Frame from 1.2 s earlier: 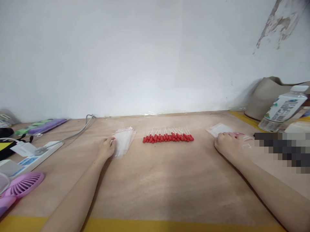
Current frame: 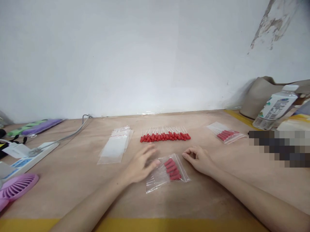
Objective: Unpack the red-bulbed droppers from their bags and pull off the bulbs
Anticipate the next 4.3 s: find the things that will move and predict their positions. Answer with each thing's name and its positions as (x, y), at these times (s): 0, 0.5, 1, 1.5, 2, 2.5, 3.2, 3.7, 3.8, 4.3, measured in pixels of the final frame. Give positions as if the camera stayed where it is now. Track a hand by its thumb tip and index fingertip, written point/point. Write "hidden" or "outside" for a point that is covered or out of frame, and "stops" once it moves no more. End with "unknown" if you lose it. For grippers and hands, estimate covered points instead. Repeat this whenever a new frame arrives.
clear zip bag: (166, 173) (163, 167) (161, 170) (160, 168) (160, 167) (161, 166) (160, 166) (161, 162) stops
left hand: (156, 161)/(158, 149) (167, 176)/(172, 157) (174, 163)/(180, 162) (172, 163)/(181, 165) (171, 162)/(176, 166) (174, 168)/(171, 169) (164, 161)/(170, 151) (161, 170)/(163, 149) (161, 169)/(164, 149) (159, 170)/(163, 153)
right hand: (183, 153)/(185, 157) (180, 162)/(177, 164) (181, 170)/(176, 166) (181, 164)/(178, 168) (178, 167)/(177, 170) (177, 166)/(180, 171) (175, 163)/(171, 162) (170, 166)/(170, 159) (169, 169)/(168, 159) (174, 160)/(171, 159)

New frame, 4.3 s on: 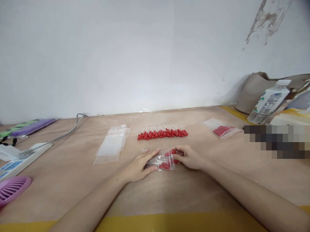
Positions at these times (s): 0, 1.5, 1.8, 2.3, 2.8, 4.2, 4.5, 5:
bunch of red-bulbed droppers: (168, 154) (182, 126) (184, 130) (195, 128) (186, 129) (182, 130) stops
right hand: (171, 156)/(168, 156) (187, 131)/(181, 129) (187, 133)/(182, 125) (196, 129)/(195, 126) (184, 129)/(184, 130) (179, 133)/(177, 129) (183, 133)/(182, 126) (188, 127)/(188, 126)

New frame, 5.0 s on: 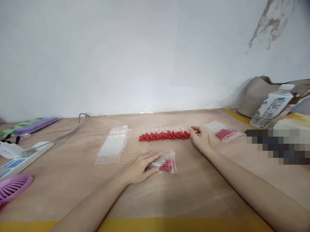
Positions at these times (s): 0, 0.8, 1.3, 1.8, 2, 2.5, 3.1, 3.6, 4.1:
bunch of red-bulbed droppers: (163, 166) (162, 165) (166, 159) (166, 157) (172, 154) (181, 152) (164, 128) (162, 134) (164, 133)
right hand: (190, 130)/(191, 128) (169, 173)/(167, 165) (171, 165)/(168, 162) (170, 160)/(168, 153) (174, 155)/(174, 149) (185, 147)/(183, 145) (164, 127)/(161, 124) (160, 134)/(158, 133) (163, 130)/(164, 131)

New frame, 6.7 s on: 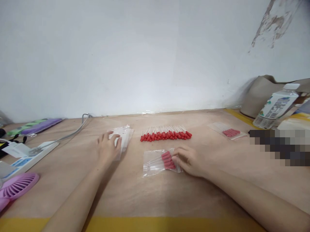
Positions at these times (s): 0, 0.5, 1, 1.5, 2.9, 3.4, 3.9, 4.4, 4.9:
left hand: (121, 138)/(120, 138) (163, 168)/(169, 155) (161, 172)/(165, 156) unknown
right hand: (175, 159)/(174, 159) (175, 155)/(181, 163) (175, 157)/(178, 165) (175, 158)/(176, 164) (178, 161)/(175, 163) (175, 159)/(178, 163) (176, 160)/(174, 163) (170, 159)/(168, 158) (166, 160)/(165, 155)

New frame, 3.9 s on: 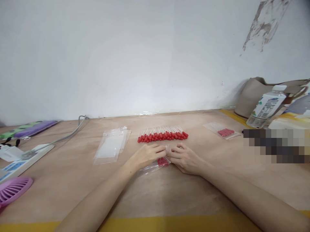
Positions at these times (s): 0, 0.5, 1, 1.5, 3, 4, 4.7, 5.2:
bunch of red-bulbed droppers: hidden hidden (161, 156) (165, 154) (156, 154) hidden hidden (136, 137)
left hand: (162, 155)/(163, 156) (159, 164)/(162, 150) (158, 167)/(159, 151) (157, 167)/(160, 152) (158, 148)/(161, 148) unknown
right hand: (172, 160)/(171, 163) (167, 159)/(165, 159) (163, 161)/(162, 156) (169, 159)/(164, 155) (166, 168)/(155, 165) (174, 153)/(170, 147) stops

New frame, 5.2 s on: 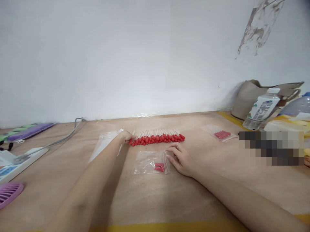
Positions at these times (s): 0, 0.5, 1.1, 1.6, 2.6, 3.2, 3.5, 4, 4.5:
clear zip bag: (152, 162) (152, 163) (151, 163) (153, 164) (152, 164) (144, 163) (139, 167) (139, 171) (139, 170)
bunch of red-bulbed droppers: (157, 167) (157, 167) (157, 167) (157, 167) (159, 165) (170, 155) (176, 148) (183, 126) (172, 134)
left hand: (137, 135)/(136, 136) (139, 137)/(133, 138) (152, 170)/(156, 155) (152, 175)/(157, 158) unknown
right hand: (170, 157)/(166, 151) (171, 157)/(168, 154) (164, 167)/(162, 165) (164, 171)/(164, 163) (164, 169)/(166, 165) (173, 158)/(175, 153) (180, 146)/(179, 144) (186, 129)/(184, 125) (176, 135)/(167, 134)

